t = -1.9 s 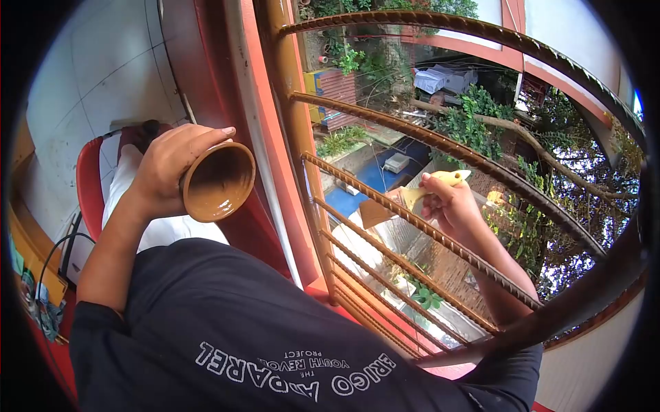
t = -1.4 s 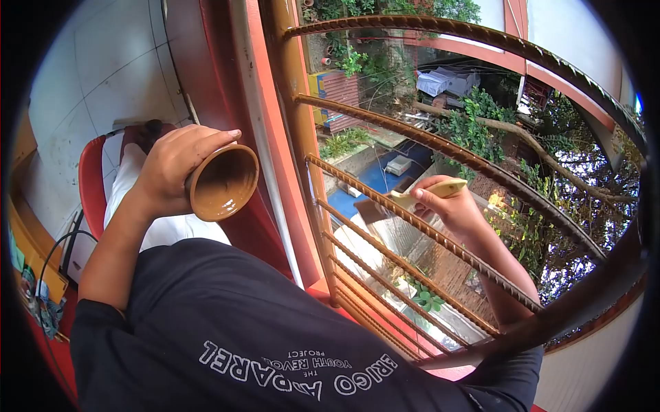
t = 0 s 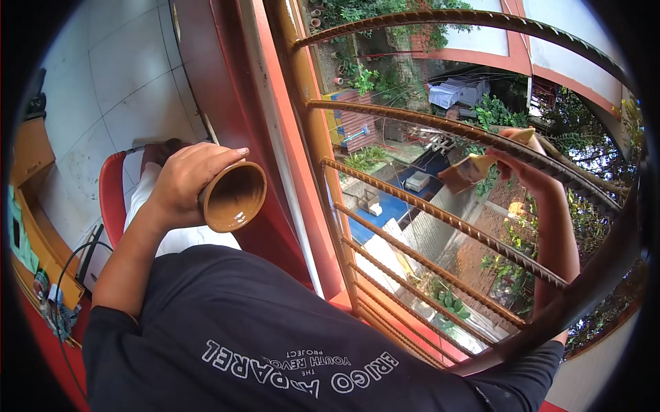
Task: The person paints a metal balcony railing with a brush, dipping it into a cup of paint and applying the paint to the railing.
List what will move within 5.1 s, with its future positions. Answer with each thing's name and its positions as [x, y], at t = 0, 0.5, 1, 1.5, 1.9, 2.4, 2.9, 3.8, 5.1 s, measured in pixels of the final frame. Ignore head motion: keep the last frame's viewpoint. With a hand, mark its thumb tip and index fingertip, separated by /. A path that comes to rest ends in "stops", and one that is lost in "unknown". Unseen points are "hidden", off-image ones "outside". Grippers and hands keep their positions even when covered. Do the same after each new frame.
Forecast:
cup of brown paint: [232, 197] [240, 242] [271, 264] [274, 287] [251, 278] [285, 316] [314, 314] [292, 315] [259, 299]
paintbrush with pale yellow handle: [485, 162] [449, 355] outside [314, 378] [315, 348] [312, 333] [310, 334] [305, 345] [300, 375]
left hand: [234, 197]/[244, 153] [240, 254]/[262, 209] [255, 291]/[302, 239] [246, 323]/[315, 251] [229, 333]/[284, 215] [273, 356]/[319, 254] [296, 345]/[325, 284] [266, 349]/[306, 292] [233, 335]/[286, 269]

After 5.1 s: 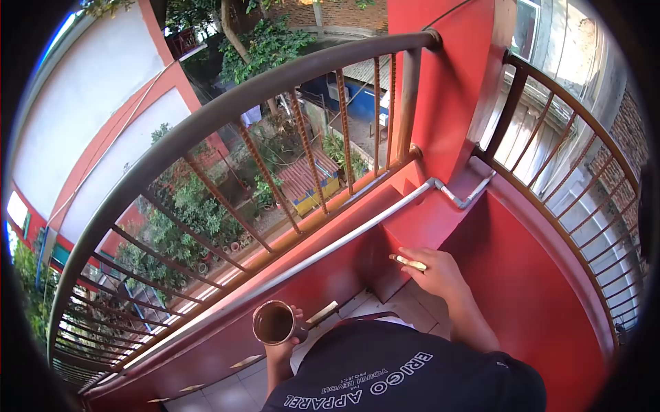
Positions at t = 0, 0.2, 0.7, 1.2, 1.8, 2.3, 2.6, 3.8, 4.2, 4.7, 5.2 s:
cup of brown paint: [275, 322] [297, 301] [360, 253] [373, 266] [363, 273] [387, 269] [396, 264] [371, 262] [370, 265] [373, 265] [363, 242]
paintbrush with pale yellow handle: [407, 263] [438, 259] [477, 274] [478, 257] [470, 262] [473, 267] [466, 254] [382, 246] [387, 248] [406, 245] [439, 231]
left hand: [298, 341]/[269, 302] [320, 323]/[298, 281] [382, 282]/[368, 236] [396, 289]/[379, 256] [383, 304]/[366, 261] [396, 289]/[386, 246] [403, 287]/[386, 242] [388, 275]/[343, 232] [383, 276]/[339, 235] [381, 280]/[347, 236] [376, 261]/[330, 212]
right hand: [406, 268]/[404, 252] [434, 264]/[436, 249] [473, 278]/[477, 271] [477, 265]/[480, 255] [469, 266]/[471, 258] [473, 271]/[478, 262] [474, 252]/[478, 246] [377, 243]/[380, 241] [384, 243]/[386, 242] [407, 237]/[412, 238] [454, 220]/[454, 221]

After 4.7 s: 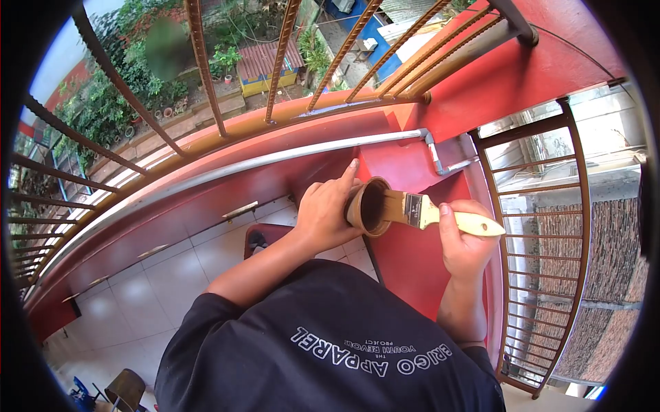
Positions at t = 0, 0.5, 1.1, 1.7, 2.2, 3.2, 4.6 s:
cup of brown paint: [368, 207] [379, 180] [341, 150] [323, 138] [328, 141] [348, 161] [361, 171]
paintbrush with pale yellow handle: [438, 213] [469, 214] [515, 112] [526, 82] [511, 77] [492, 94] [497, 91]
left hand: [365, 225]/[353, 159] [381, 208]/[355, 121] [363, 183]/[312, 102] [345, 167]/[300, 97] [354, 170]/[303, 103] [371, 184]/[319, 122] [378, 193]/[336, 130]
right hand: [444, 206]/[449, 210] [491, 215]/[488, 214] [523, 121]/[517, 118] [530, 89]/[526, 87] [514, 85]/[512, 84] [488, 101]/[494, 96] [493, 101]/[496, 94]

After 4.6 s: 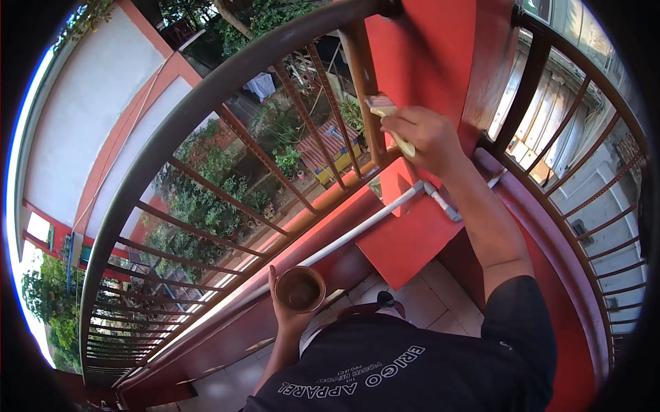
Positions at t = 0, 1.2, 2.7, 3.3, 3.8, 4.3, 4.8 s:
cup of brown paint: [300, 289] [287, 284] [286, 286] [284, 288] [287, 289] [283, 287] [281, 287]
paintbrush with pale yellow handle: [391, 122] [337, 118] [330, 95] [326, 108] [335, 116] [334, 151] [328, 107]
left hand: [325, 301]/[268, 267] [302, 297]/[272, 259] [298, 300]/[265, 261] [295, 300]/[263, 261] [297, 303]/[266, 263] [293, 301]/[261, 262] [291, 301]/[261, 262]
right hand: [397, 137]/[388, 128] [334, 118]/[330, 114] [346, 112]/[328, 106] [340, 122]/[331, 118] [345, 135]/[340, 133] [333, 150]/[329, 144] [325, 111]/[324, 107]

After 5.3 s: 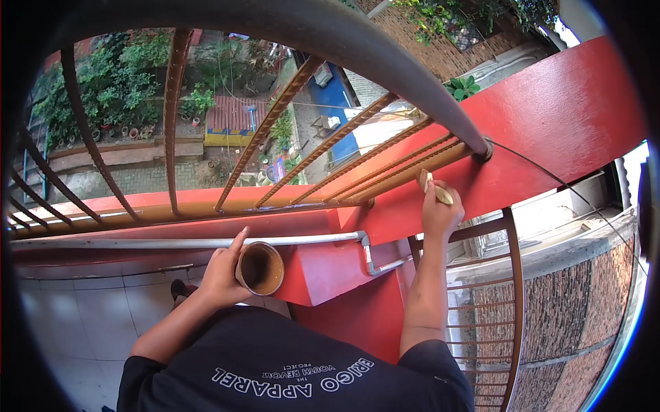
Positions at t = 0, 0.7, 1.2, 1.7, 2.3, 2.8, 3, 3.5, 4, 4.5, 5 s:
cup of brown paint: [260, 268] [259, 272] [295, 262] [291, 266] [289, 258] [274, 259] [266, 261] [261, 263] [263, 262] [258, 262] [255, 266]
paintbrush with pale yellow handle: [432, 186] [428, 180] [381, 260] [327, 261] [367, 254] [416, 217] [399, 192] [376, 203] [417, 186] [365, 206] [375, 206]
left hand: [260, 288]/[246, 227] [259, 290]/[245, 230] [297, 288]/[279, 214] [295, 281]/[271, 218] [293, 277]/[266, 211] [285, 283]/[246, 216] [278, 283]/[236, 221] [272, 284]/[229, 225] [273, 284]/[231, 222] [270, 285]/[228, 225] [264, 285]/[226, 228]
right hand: [427, 182]/[429, 182] [426, 179]/[430, 178] [389, 256]/[395, 251] [323, 256]/[327, 254] [372, 245]/[375, 245] [419, 214]/[420, 215] [400, 187]/[403, 187] [373, 210]/[372, 207] [410, 186]/[413, 181] [366, 207]/[367, 202] [369, 209]/[370, 204]

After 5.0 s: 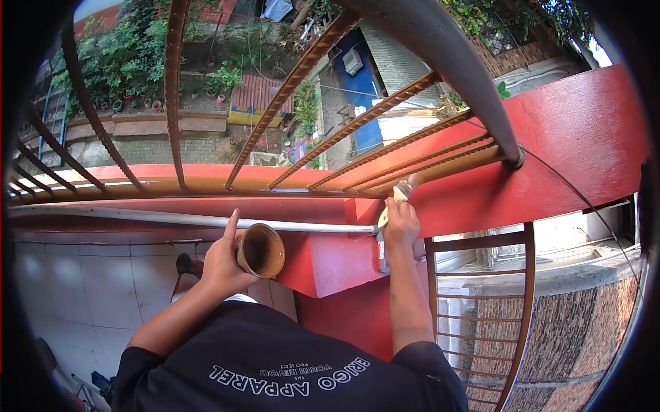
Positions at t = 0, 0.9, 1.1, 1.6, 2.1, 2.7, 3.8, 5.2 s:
cup of brown paint: [260, 251] [257, 259] [259, 257] [260, 253] [256, 253] [266, 258] [269, 257] [266, 264]
paintbrush with pale yellow handle: [396, 201] [375, 204] [394, 193] [480, 195] [434, 224] [504, 207] [508, 209] [505, 226]
left hand: [267, 273]/[233, 208] [268, 282]/[229, 217] [267, 280]/[230, 214] [268, 277]/[230, 208] [269, 277]/[231, 208] [283, 283]/[239, 217] [279, 282]/[251, 217] [280, 287]/[247, 225]
right hand: [389, 204]/[391, 198] [374, 202]/[377, 197] [392, 193]/[395, 190] [472, 194]/[479, 191] [426, 230]/[434, 226] [490, 216]/[498, 212] [503, 207]/[509, 210] [506, 223]/[508, 225]

